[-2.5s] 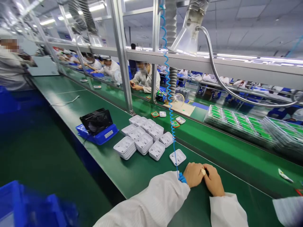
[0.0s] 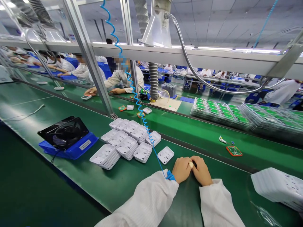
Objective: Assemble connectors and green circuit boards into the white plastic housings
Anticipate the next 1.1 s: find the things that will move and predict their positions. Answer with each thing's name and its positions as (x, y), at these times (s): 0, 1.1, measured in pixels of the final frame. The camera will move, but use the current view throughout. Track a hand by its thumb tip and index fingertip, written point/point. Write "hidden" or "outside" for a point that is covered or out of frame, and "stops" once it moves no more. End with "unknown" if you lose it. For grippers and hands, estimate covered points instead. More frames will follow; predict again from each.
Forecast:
right hand: (191, 163)/(189, 161) (203, 154)/(203, 149)

